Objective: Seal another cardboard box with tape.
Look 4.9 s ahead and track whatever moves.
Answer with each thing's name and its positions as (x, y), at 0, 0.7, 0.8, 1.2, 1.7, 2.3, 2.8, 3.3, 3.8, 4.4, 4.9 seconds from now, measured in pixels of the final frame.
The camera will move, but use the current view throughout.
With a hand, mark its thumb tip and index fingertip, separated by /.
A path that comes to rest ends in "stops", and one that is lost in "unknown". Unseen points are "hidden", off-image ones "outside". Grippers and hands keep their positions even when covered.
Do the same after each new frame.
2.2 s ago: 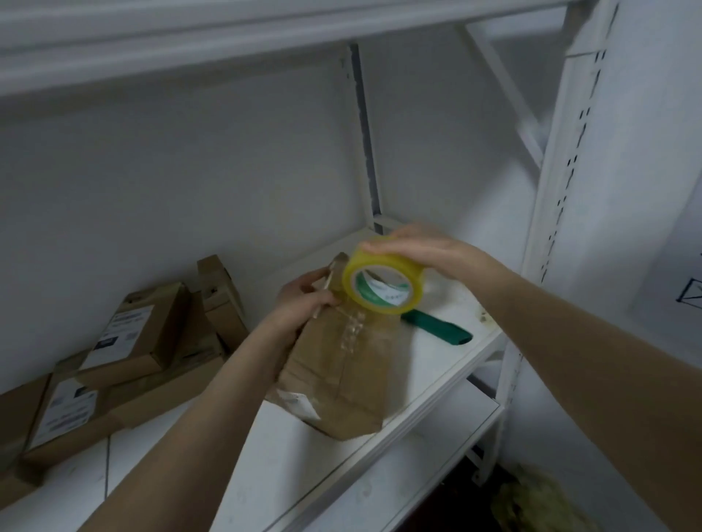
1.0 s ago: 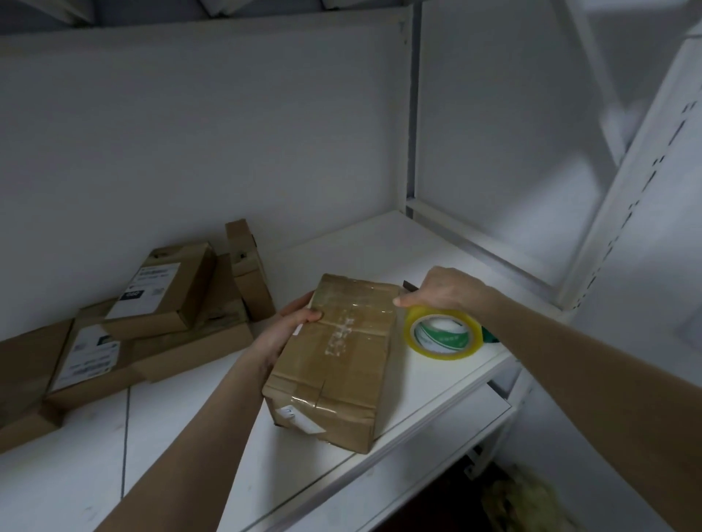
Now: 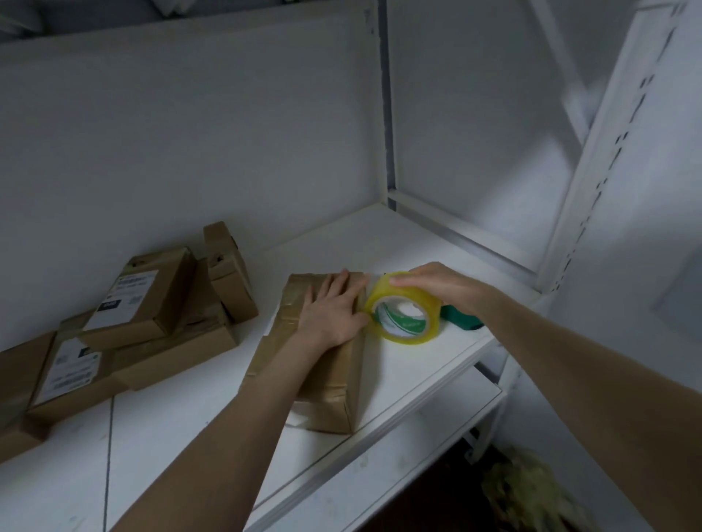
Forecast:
large taped cardboard box: (310, 353) (309, 333) (310, 330) (313, 329) (312, 329) (312, 329) (309, 327) (311, 324) (312, 319) (307, 312) (317, 304)
yellow tape roll: (404, 309) (419, 298) (418, 299) (413, 295) (411, 293) (392, 297) (419, 299) (419, 301) (417, 302) (421, 301) (431, 304)
green utility knife: (454, 316) (454, 316) (454, 316) (454, 316) (445, 253) (347, 277) (352, 298) (356, 311) (362, 320) (362, 330) (380, 334)
left hand: (365, 312)/(365, 271) (353, 288)/(351, 262) (352, 285)/(350, 259) (360, 293)/(354, 255) (410, 264)/(396, 236) (351, 271)/(346, 284) (355, 293)/(355, 303) (357, 304)/(361, 315) (363, 313)/(362, 318) (361, 328)/(364, 338) (378, 331)/(368, 322)
right hand: (385, 283)/(395, 290) (383, 272)/(408, 282) (383, 271)/(408, 280) (429, 255)/(436, 265) (439, 266)/(451, 264) (353, 260)/(376, 261) (384, 277)/(400, 276) (381, 277)/(393, 274) (384, 278)/(396, 275) (387, 274)/(398, 274) (399, 271)/(402, 275)

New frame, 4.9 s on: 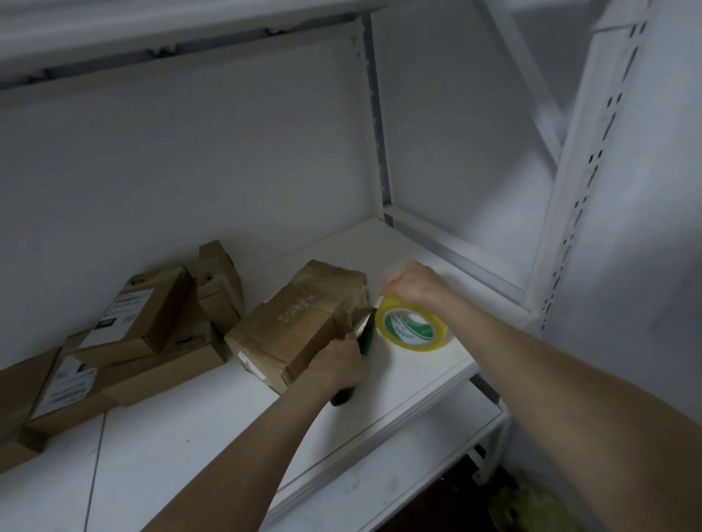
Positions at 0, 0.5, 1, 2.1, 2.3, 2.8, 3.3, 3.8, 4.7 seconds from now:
large taped cardboard box: (298, 324) (296, 324) (289, 318) (289, 318) (289, 318) (289, 318) (289, 318) (302, 323) (313, 360)
yellow tape roll: (411, 324) (411, 324) (410, 312) (413, 287) (411, 287) (422, 279) (463, 287) (466, 293) (466, 293)
green utility knife: (358, 354) (365, 364) (365, 364) (365, 364) (365, 364) (365, 364) (403, 339) (403, 321) (403, 321)
left hand: (358, 351)/(350, 341) (342, 319)/(359, 287) (375, 270)/(375, 267) (383, 257)/(384, 260) (382, 259)/(384, 259) (386, 258)/(390, 256) (414, 339)/(394, 319) (311, 256)/(304, 239) (267, 306)/(293, 316)
right hand: (380, 290)/(385, 294) (378, 290)/(383, 295) (387, 268)/(387, 275) (393, 285)/(397, 254) (392, 284)/(394, 258) (406, 279)/(417, 247) (436, 302)/(435, 268) (336, 272)/(356, 243) (322, 295)/(342, 306)

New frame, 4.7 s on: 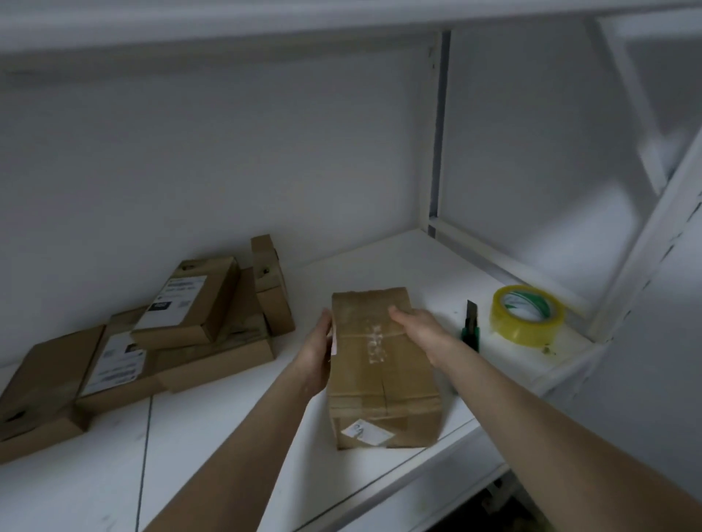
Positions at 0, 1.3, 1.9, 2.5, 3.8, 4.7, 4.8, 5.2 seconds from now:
large taped cardboard box: (381, 367) (390, 391) stops
left hand: (332, 307)/(354, 319) (338, 309)/(317, 285) (321, 317)/(336, 308) (308, 319)/(312, 306) (304, 330)/(306, 316) (311, 328)/(310, 315) (313, 328)/(311, 314) (309, 335)/(310, 321)
right hand: (387, 301)/(399, 314) (362, 276)/(385, 250) (328, 294)/(344, 271) (352, 299)/(367, 273) (328, 297)/(339, 273) (343, 302)/(360, 276) (331, 309)/(346, 284) (347, 299)/(361, 279)

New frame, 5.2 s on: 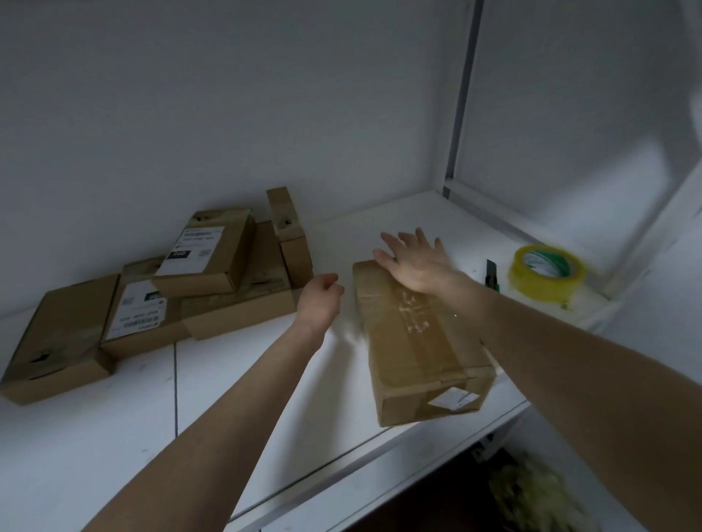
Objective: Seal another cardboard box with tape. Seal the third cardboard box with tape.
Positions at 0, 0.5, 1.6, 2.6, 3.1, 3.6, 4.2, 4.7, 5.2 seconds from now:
large taped cardboard box: (419, 342) (420, 339) outside outside outside hidden hidden hidden hidden
slim cardboard box: (290, 235) (290, 235) (290, 235) (290, 235) (290, 235) (290, 235) (356, 244) (414, 284) (411, 280)
left hand: (336, 286)/(334, 273) (354, 284)/(338, 293) outside outside (154, 290)/(152, 270) (321, 243)/(275, 233) (362, 243)/(339, 217) (403, 286)/(396, 249) (390, 270)/(384, 253)
right hand: (375, 252)/(385, 233) (444, 257)/(466, 261) outside outside (200, 281)/(216, 272) (365, 264)/(370, 253) (421, 240)/(421, 226) (410, 277)/(401, 241) (399, 271)/(394, 240)

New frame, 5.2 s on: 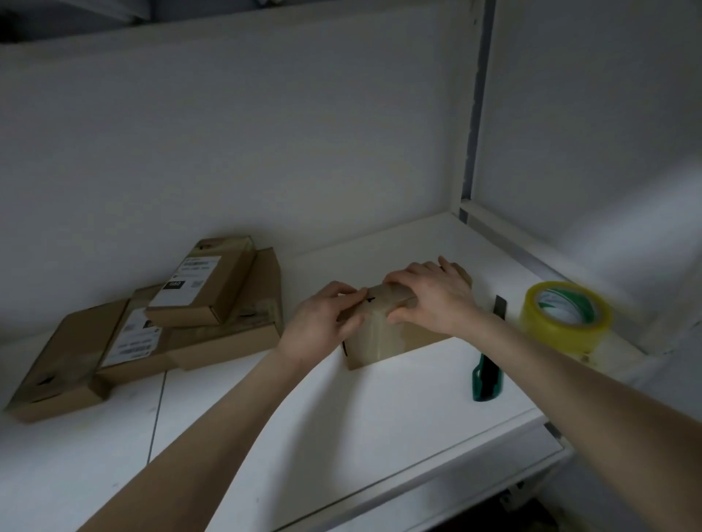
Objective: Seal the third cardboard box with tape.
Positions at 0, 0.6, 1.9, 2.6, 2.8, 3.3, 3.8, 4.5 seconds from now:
yellow tape roll: (565, 317) (565, 317) (565, 317) (565, 317) (565, 317) (565, 317) (565, 312) (550, 314)
green utility knife: (490, 360) (490, 360) (490, 360) (490, 360) (490, 360) (490, 360) (490, 360) (457, 317)
slim cardboard box: (404, 318) (403, 319) (403, 318) (394, 290) (395, 288) (385, 287) stops
left hand: (366, 314)/(367, 292) (363, 314)/(370, 297) (359, 312)/(369, 296) (345, 283)/(357, 263) (345, 281)/(357, 263) (335, 278)/(346, 261) (366, 295)/(364, 249) (468, 350)/(466, 312)
right hand: (382, 312)/(381, 276) (384, 312)/(381, 277) (382, 311)/(379, 276) (457, 286)/(460, 258) (474, 299)/(477, 272) (479, 308)/(484, 281) (525, 330)/(545, 302) (522, 320)/(528, 306)

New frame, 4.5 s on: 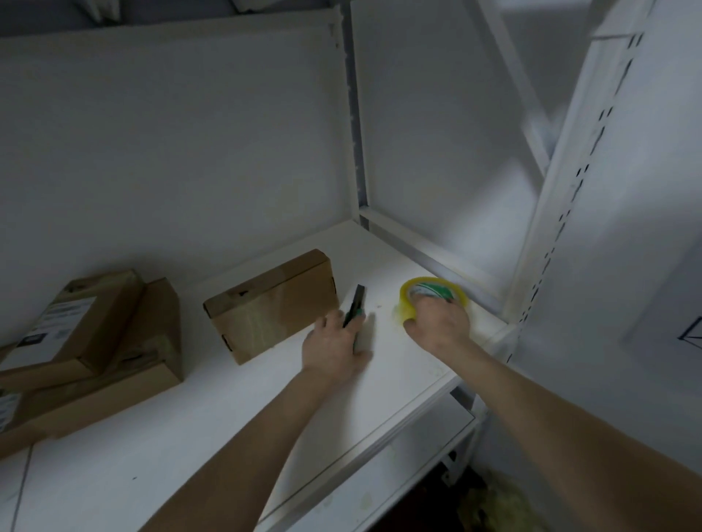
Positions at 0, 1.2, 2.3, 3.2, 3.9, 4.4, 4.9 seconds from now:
yellow tape roll: (432, 303) (391, 308) (404, 319) (401, 300) (411, 304) stops
green utility knife: (351, 320) (344, 339) (344, 339) (344, 339) (342, 335) (377, 367) (398, 301)
left hand: (366, 349)/(362, 313) (365, 299)/(364, 302) (298, 277)/(299, 289) (293, 297)/(294, 306) (311, 292)/(311, 302) (307, 295)/(304, 300) (316, 322)/(311, 334)
right hand: (408, 313)/(413, 299) (376, 310)/(377, 306) (366, 304)/(393, 312) (376, 294)/(399, 287) (326, 354)/(335, 333) (386, 388)/(392, 366) (384, 308)/(393, 313)

